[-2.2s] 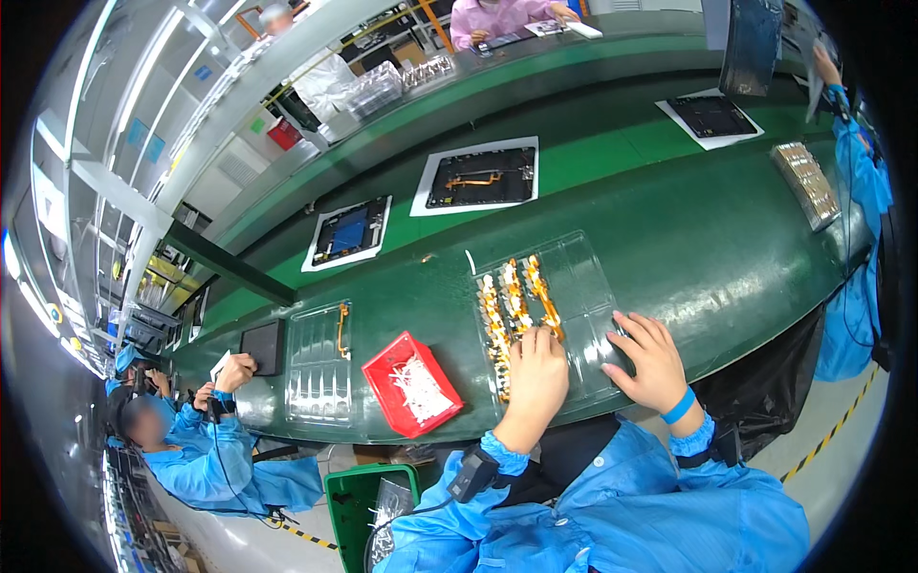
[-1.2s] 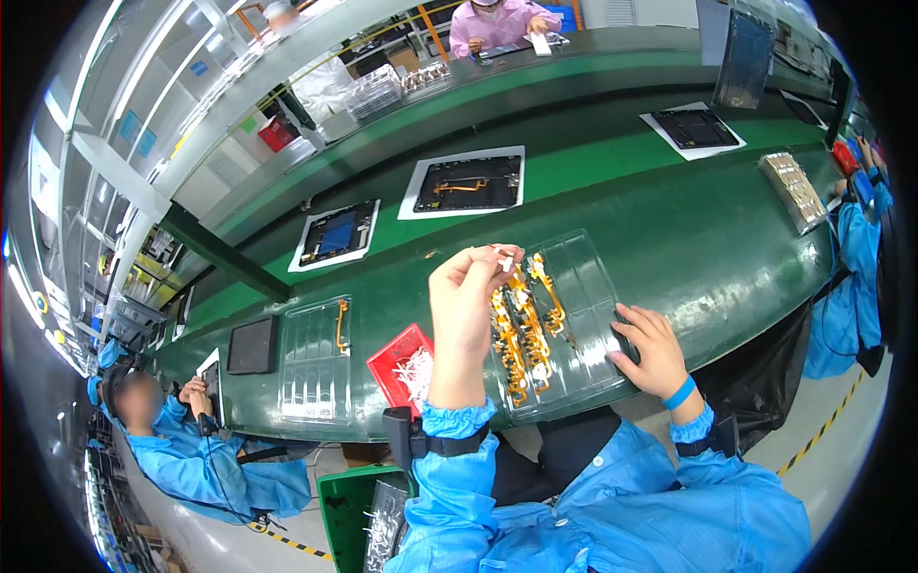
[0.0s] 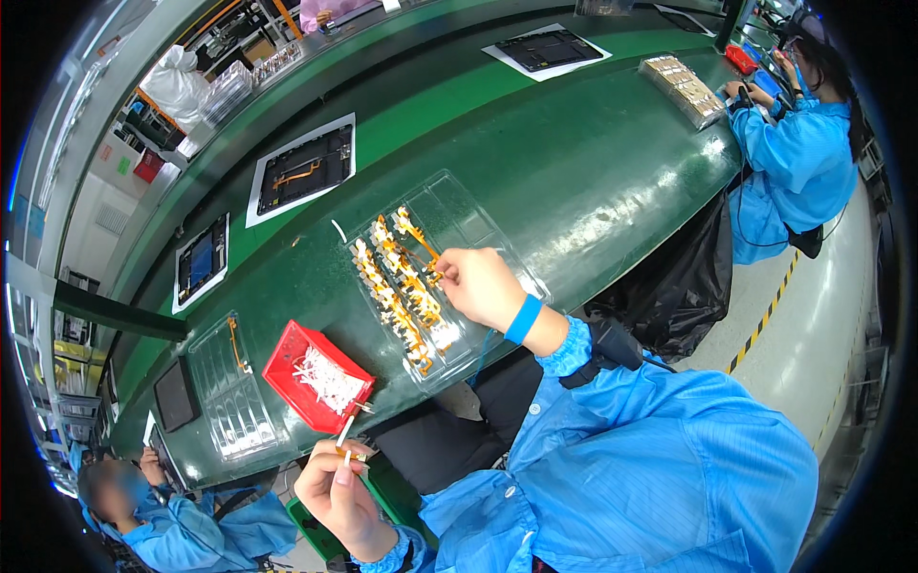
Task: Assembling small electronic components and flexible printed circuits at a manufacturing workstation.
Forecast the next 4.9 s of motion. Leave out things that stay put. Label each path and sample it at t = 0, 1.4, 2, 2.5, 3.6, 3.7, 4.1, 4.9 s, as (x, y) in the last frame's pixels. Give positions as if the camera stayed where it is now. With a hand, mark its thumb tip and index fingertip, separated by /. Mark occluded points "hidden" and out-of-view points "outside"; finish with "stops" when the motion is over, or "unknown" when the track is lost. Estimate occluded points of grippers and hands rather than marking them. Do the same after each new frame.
orange flexible circuit cable: (346, 434) (438, 464) (437, 458) (455, 447) (435, 437) (430, 439) (418, 462) (433, 470)
left hand: (345, 467)/(358, 471) (416, 486)/(427, 490) (398, 500)/(405, 497) (446, 450)/(442, 449) (345, 545)/(336, 543) (358, 551)/(350, 551) (425, 489)/(413, 496) (420, 481)/(413, 485)
right hand: (446, 279)/(444, 269) (465, 459)/(455, 466) (468, 438)/(458, 437) (466, 449)/(443, 427) (440, 428)/(429, 421) (434, 431)/(424, 423) (420, 454)/(409, 447) (438, 471)/(427, 460)

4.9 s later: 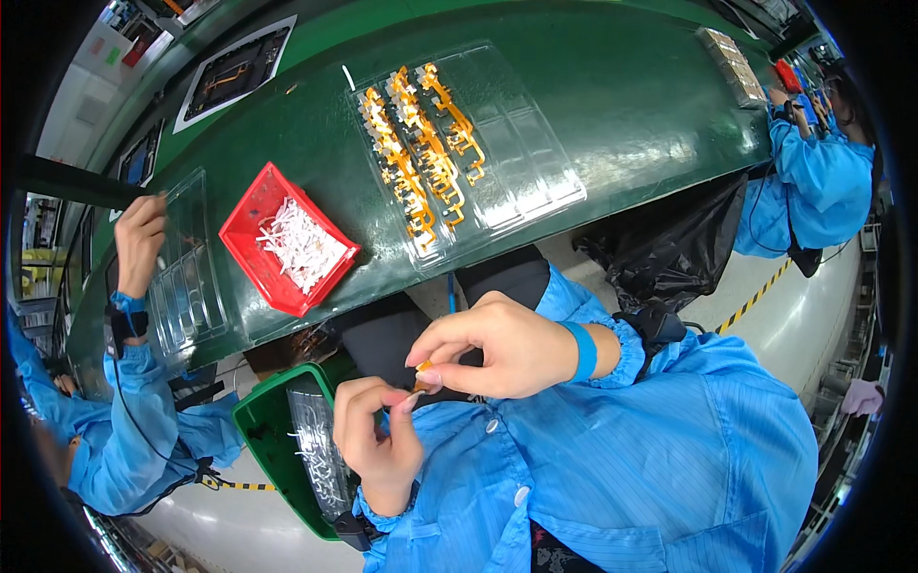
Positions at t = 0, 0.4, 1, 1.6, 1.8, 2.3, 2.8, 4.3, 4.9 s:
orange flexible circuit cable: (422, 380) (439, 363) (447, 378) (435, 369) (425, 358) (423, 355) (423, 364) (438, 406) (428, 392)
left hand: (400, 393)/(392, 398) (315, 463)/(304, 453) (433, 389)/(437, 390) (420, 376)/(415, 370) (434, 377)/(427, 366) (425, 380)/(424, 362) (287, 439)/(284, 432) (425, 406)/(424, 402) (433, 395)/(425, 398)
right hand: (432, 380)/(418, 364) (444, 349)/(426, 340) (476, 325)/(462, 302) (461, 376)/(450, 371) (456, 380)/(442, 370) (455, 380)/(441, 369) (466, 367)/(456, 365) (450, 403)/(448, 404) (447, 393)/(443, 389)

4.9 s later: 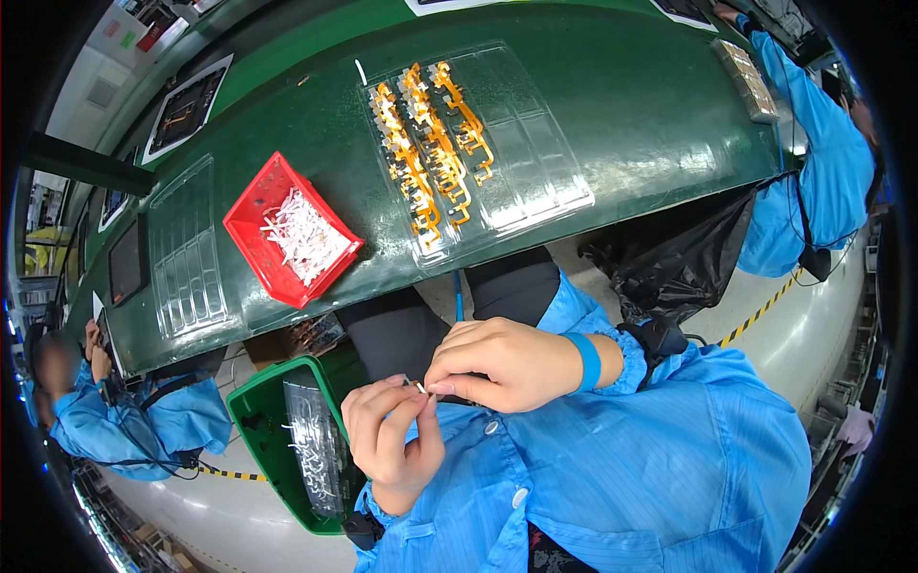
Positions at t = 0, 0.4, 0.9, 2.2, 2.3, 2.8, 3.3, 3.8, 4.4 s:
orange flexible circuit cable: (423, 390) (423, 369) (409, 375) (426, 349) (426, 350) (422, 349) (411, 354) (414, 360) (429, 321)
left hand: (428, 393)/(420, 396) (277, 427)/(274, 425) (391, 405)/(390, 382) (415, 357)/(419, 348) (415, 358)/(420, 350) (409, 354)/(416, 348) (406, 360)/(399, 345) (410, 366)/(405, 352) (294, 447)/(289, 451)
right hand: (442, 392)/(438, 388) (450, 374)/(443, 373) (435, 377)/(427, 378) (441, 362)/(435, 357) (442, 364)/(436, 359) (440, 363)/(435, 358) (438, 366)/(428, 354) (448, 375)/(434, 358) (455, 336)/(431, 327)

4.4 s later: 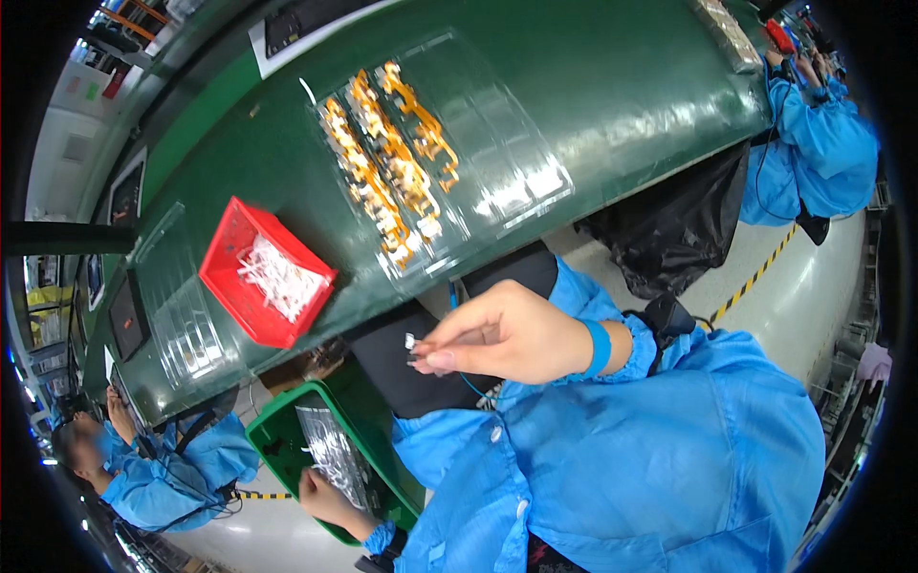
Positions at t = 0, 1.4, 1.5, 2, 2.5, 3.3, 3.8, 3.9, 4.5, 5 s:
orange flexible circuit cable: (417, 350) (316, 82) (288, 31) (285, 44) (272, 89) (210, 113) stops
orange flexible circuit cable: hidden hidden hidden hidden hidden hidden (408, 142) (405, 142) (407, 146) (376, 89)
left hand: (318, 469)/(315, 473) (295, 30)/(301, 27) outside (253, 40)/(257, 38) (244, 76)/(242, 80) (384, 186)/(375, 169) (445, 188)/(435, 184) (439, 183)/(434, 179) (444, 183)/(433, 178) (362, 70)/(359, 64)
right hand: (442, 365)/(419, 358) (508, 172)/(500, 139) (509, 182)/(508, 143) (511, 189)/(509, 152) (514, 193)/(511, 154) (513, 185)/(512, 147) (510, 183)/(510, 151) stops

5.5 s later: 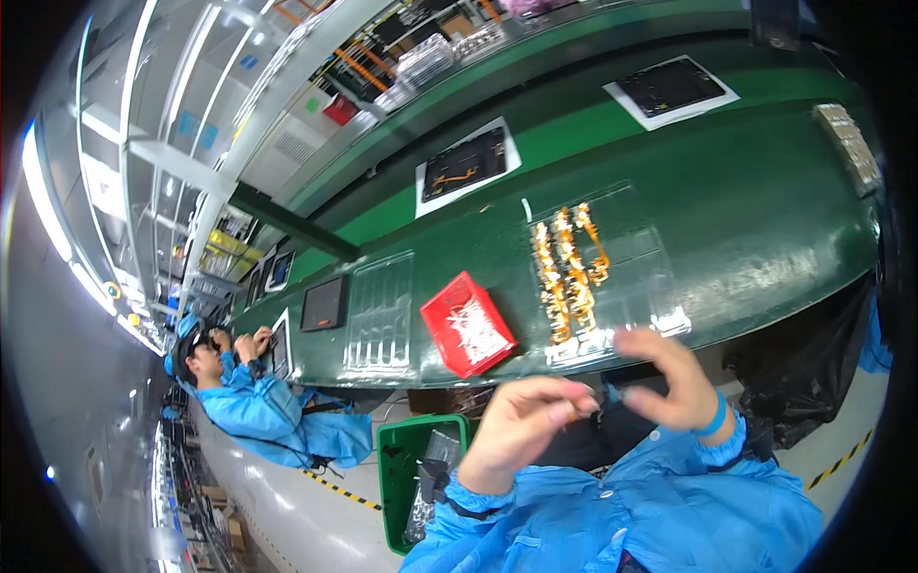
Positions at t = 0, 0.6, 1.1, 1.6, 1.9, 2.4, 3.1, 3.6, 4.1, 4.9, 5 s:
orange flexible circuit cable: (592, 405) (528, 427) (542, 410) (551, 430) (540, 438) (502, 432) (491, 444) (506, 448) (502, 448) (512, 453) (512, 451)
left hand: (561, 412)/(577, 388) (496, 426)/(503, 420) (483, 419)/(482, 414) (546, 431)/(539, 427) (535, 436)/(530, 435) (420, 465)/(417, 463) (505, 458)/(494, 460) (507, 453)/(498, 456) (442, 450)/(442, 453) (510, 461)/(515, 455) (511, 461)/(516, 462)
right hand: (634, 387)/(625, 360) (547, 439)/(540, 443) (570, 411)/(558, 420) (559, 433)/(558, 439) (549, 436)/(548, 443) (514, 429)/(510, 442) (501, 441)/(499, 447) (512, 445)/(514, 453) (518, 450)/(518, 455) (522, 443)/(523, 454) (532, 441)/(534, 441)

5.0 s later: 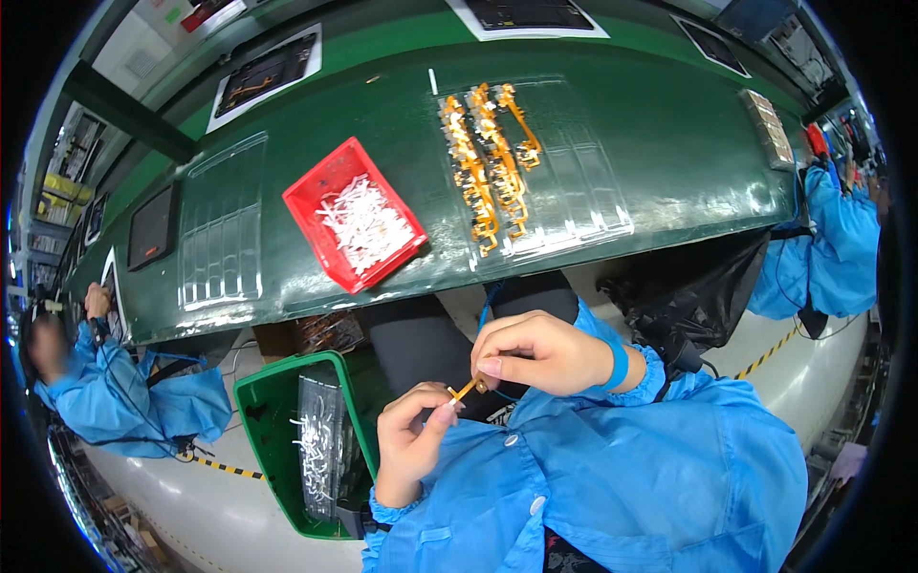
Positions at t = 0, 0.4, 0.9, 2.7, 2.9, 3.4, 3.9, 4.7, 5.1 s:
orange flexible circuit cable: (463, 391) (480, 391) (473, 381) (477, 382) (481, 369) (483, 373) (481, 376) (471, 352) (467, 358)
left hand: (450, 404)/(455, 404) (472, 397)/(472, 396) (450, 379)/(447, 367) (449, 381)/(459, 384) (474, 385)/(477, 392) (475, 387)/(471, 379) (476, 381)/(477, 384) (282, 454)/(273, 450) (310, 426)/(299, 428)
right hand: (486, 371)/(481, 371) (493, 389)/(486, 385) (487, 394)/(481, 398) (526, 379)/(514, 375) (517, 365)/(497, 352) (504, 368)/(490, 370) (502, 377)/(488, 378) (500, 358)/(484, 360) (496, 366)/(480, 368)

